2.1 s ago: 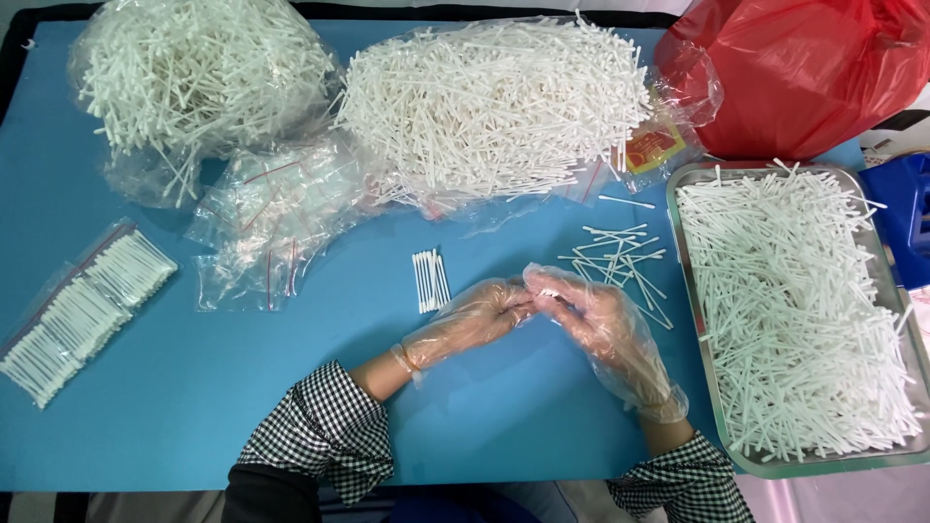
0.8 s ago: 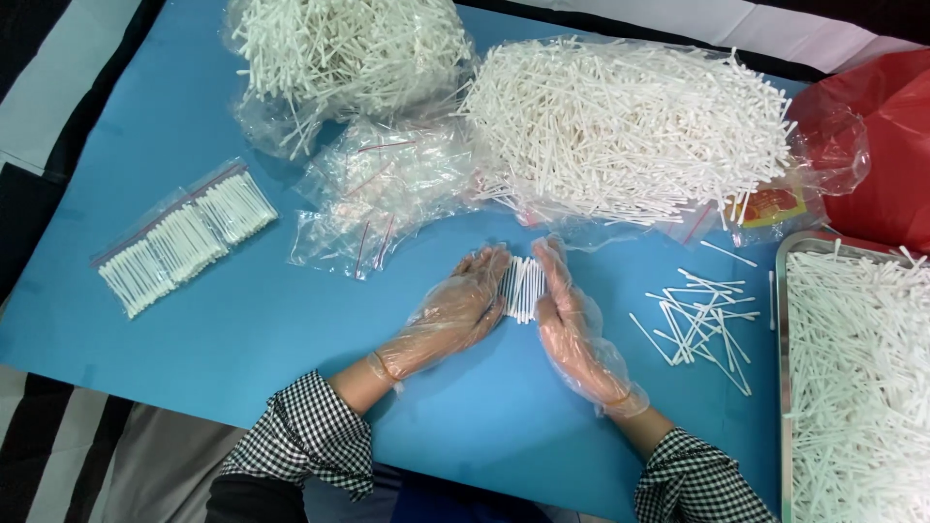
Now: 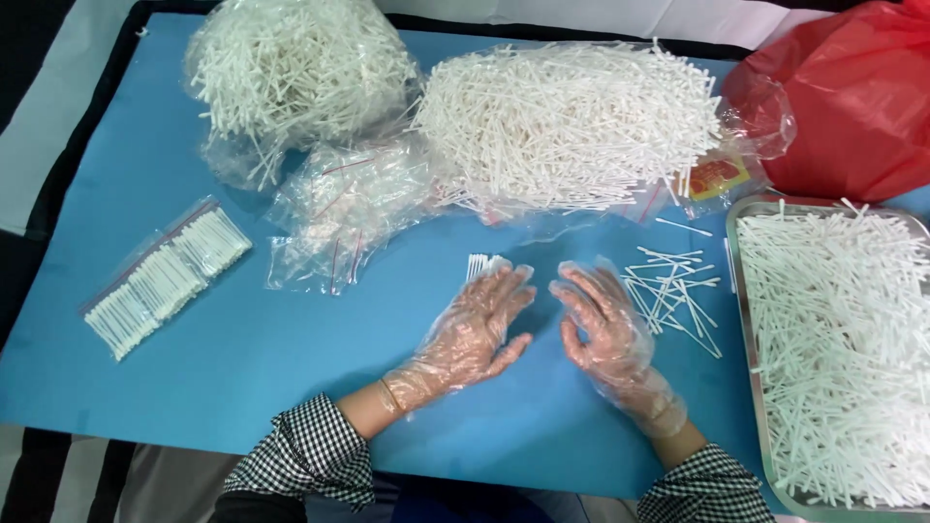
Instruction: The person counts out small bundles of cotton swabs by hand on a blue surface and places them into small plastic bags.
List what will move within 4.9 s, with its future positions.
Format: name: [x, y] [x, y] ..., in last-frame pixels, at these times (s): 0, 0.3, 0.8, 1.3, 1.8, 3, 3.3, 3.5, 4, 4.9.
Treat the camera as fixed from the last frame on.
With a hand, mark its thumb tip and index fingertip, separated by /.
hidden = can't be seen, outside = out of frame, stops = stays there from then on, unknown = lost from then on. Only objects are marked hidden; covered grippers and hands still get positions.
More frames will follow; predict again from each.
small bunch of cotton swabs: [663, 292] [663, 292] [641, 290] [640, 282] [664, 294] [630, 288] [639, 293] [644, 304] [637, 301] [624, 300]
left hand: [530, 339]/[534, 285] [609, 329]/[624, 277] [605, 289]/[622, 263] [596, 276]/[609, 252] [608, 272]/[612, 266] [630, 310]/[629, 317] [620, 313]/[631, 314] [627, 316]/[643, 320] [628, 320]/[638, 319] [628, 305]/[639, 309]
right hand: [570, 308]/[550, 282] [646, 298]/[658, 269] [638, 287]/[647, 277] [645, 285]/[646, 282] [667, 279]/[653, 291] [620, 296]/[623, 279] [632, 305]/[633, 274] [634, 314]/[639, 274] [634, 315]/[631, 285] [691, 296]/[694, 293]

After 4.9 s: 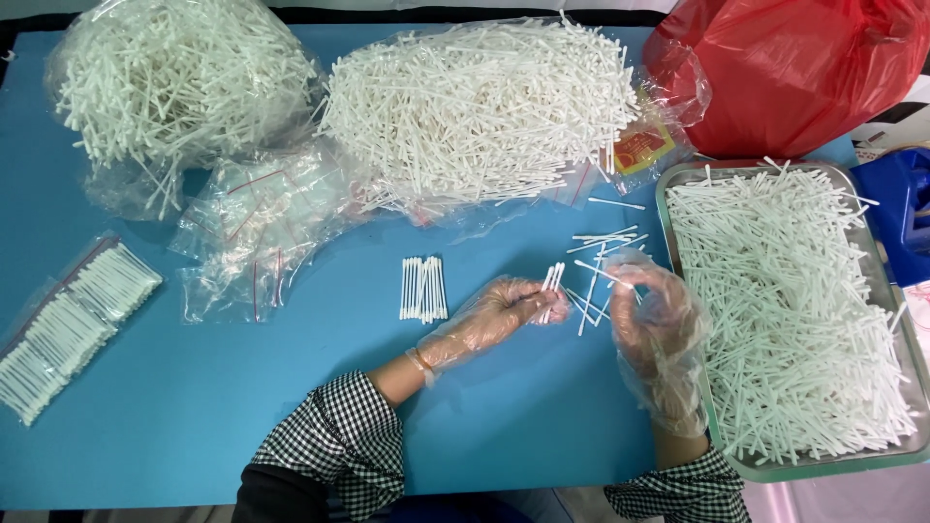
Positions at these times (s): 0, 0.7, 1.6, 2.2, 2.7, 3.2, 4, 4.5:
small bunch of cotton swabs: [551, 291] [550, 284] [531, 307] [444, 298] hidden hidden hidden hidden
small clear zip bag: hidden hidden hidden hidden hidden hidden [237, 263] [265, 294]
left hand: [555, 295]/[567, 298] [551, 287]/[564, 286] [530, 338]/[546, 338] [427, 323]/[410, 285] [400, 322]/[384, 270] [282, 267]/[258, 234] [254, 276]/[236, 261] [271, 303]/[249, 249]
right hand: [612, 280]/[615, 276] [565, 299]/[565, 267] [524, 315]/[511, 287] [435, 284]/[433, 265] [404, 290]/[388, 246] [318, 258]/[301, 228] [304, 243]/[275, 213] [295, 299]/[305, 295]

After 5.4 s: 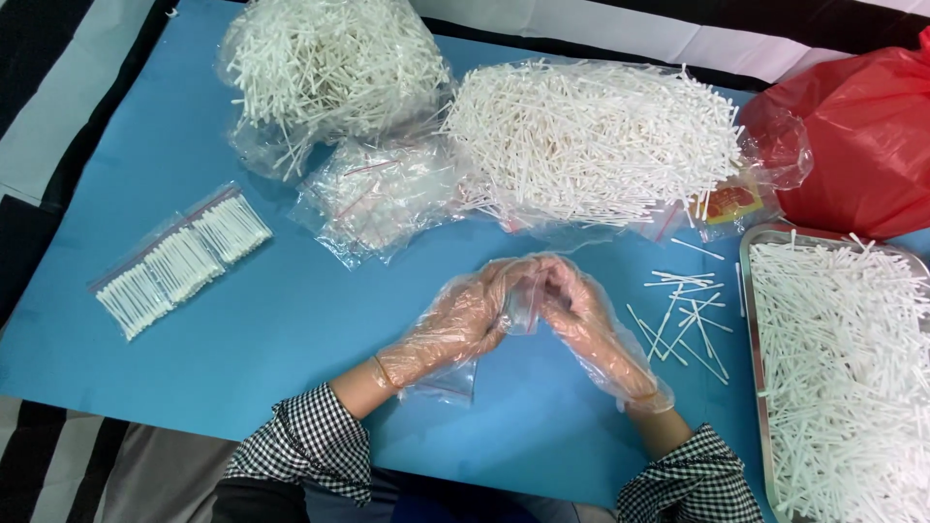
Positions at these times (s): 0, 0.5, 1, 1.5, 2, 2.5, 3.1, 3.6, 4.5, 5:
small clear zip bag: [522, 301] [451, 246] [413, 236] [453, 273] [483, 287] [483, 291] [490, 293] [487, 292] [486, 293] [448, 283]
small clear zip bag: [442, 379] [439, 357] [450, 202] [413, 180] hidden hidden hidden hidden hidden hidden
left hand: [517, 318]/[537, 265] [464, 269]/[436, 216] [438, 256]/[386, 189] [479, 291]/[444, 225] [501, 321]/[478, 245] [500, 322]/[481, 252] [503, 330]/[493, 257] [490, 310]/[476, 305] [488, 320]/[490, 261] [493, 320]/[471, 245]
right hand: [527, 295]/[528, 266] [454, 394]/[446, 355] [481, 220]/[476, 204] [488, 252]/[473, 215] [491, 289]/[501, 293] [490, 277]/[486, 286] [488, 300]/[491, 294] [476, 311]/[482, 307] [511, 265]/[504, 277] [533, 309]/[497, 277]

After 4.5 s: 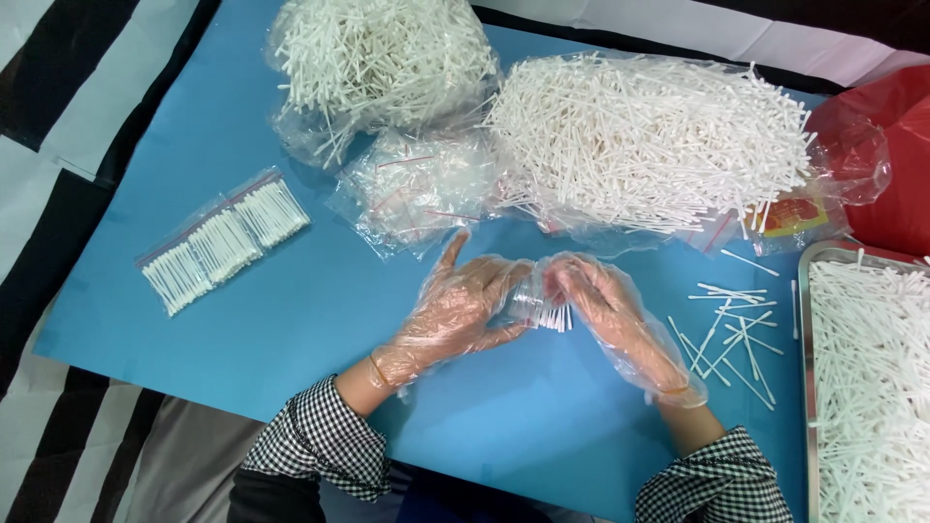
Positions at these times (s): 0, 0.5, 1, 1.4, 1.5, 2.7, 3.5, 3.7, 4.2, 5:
bundle of white cotton swabs: [548, 308] [548, 304] hidden hidden hidden hidden [553, 298] [573, 281] [566, 286] [547, 298]
small clear zip bag: [523, 295] [483, 282] [476, 283] [476, 283] [476, 283] [476, 283] [483, 281] [484, 281] [500, 293] [511, 294]
left hand: [524, 324]/[532, 263] [529, 324]/[511, 245] [543, 348]/[538, 348] [552, 347]/[540, 340] [546, 343]/[545, 343] [544, 344]/[544, 281] [521, 319]/[509, 252] [513, 310]/[494, 244] [527, 334]/[507, 265] [540, 329]/[522, 272]
right hand: [554, 269]/[544, 281] [568, 315]/[534, 279] [571, 337]/[561, 352] [562, 352]/[566, 347] [575, 343]/[576, 332] [522, 361]/[516, 324] [567, 304]/[568, 291] [582, 293]/[584, 280] [575, 295]/[575, 285] [568, 305]/[562, 291]

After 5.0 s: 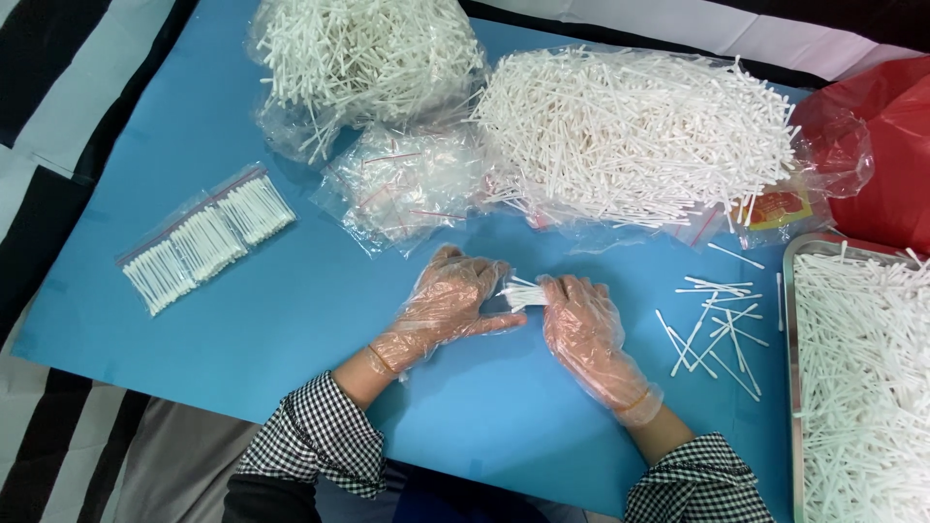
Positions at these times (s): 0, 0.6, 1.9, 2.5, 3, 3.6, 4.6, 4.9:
bundle of white cotton swabs: [527, 293] [535, 291] [528, 298] [526, 312] [522, 303] [531, 303] [530, 300] [530, 310]
small clear zip bag: [494, 291] [507, 296] [502, 291] [516, 307] [518, 305] [530, 298] [529, 296] [529, 307]
left hand: [523, 325]/[505, 268] [523, 323]/[520, 271] [530, 317]/[506, 260] [530, 328]/[520, 287] [531, 324]/[517, 280] [532, 318]/[530, 292] [529, 297]/[522, 296] [524, 309]/[530, 299]
right hand: [552, 300]/[545, 286] [561, 294]/[553, 277] [563, 298]/[551, 283] [538, 316]/[527, 287] [517, 325]/[553, 274] [547, 296]/[553, 277] [543, 295]/[554, 275] [519, 312]/[542, 272]

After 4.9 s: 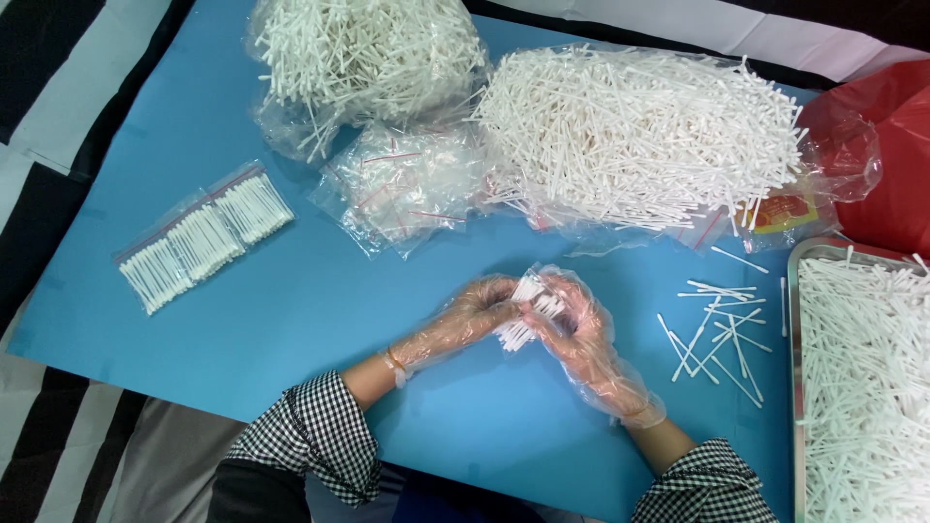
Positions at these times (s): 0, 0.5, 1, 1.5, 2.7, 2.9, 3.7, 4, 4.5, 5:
left hand: [522, 312]/[528, 302] [527, 296]/[530, 296] [530, 304]/[531, 297] [524, 310]/[518, 314] [521, 311]/[515, 319] [519, 317]/[516, 326] [531, 325]/[516, 312] [533, 307]/[521, 306] [529, 323]/[516, 308] [542, 333]/[524, 329]
right hand: [517, 314]/[540, 274] [534, 302]/[549, 278] [528, 307]/[542, 293] [526, 312]/[538, 297] [540, 298]/[550, 290] [540, 304]/[549, 290] [535, 304]/[541, 294] [552, 298]/[552, 283] [537, 305]/[549, 287] [546, 312]/[549, 282]

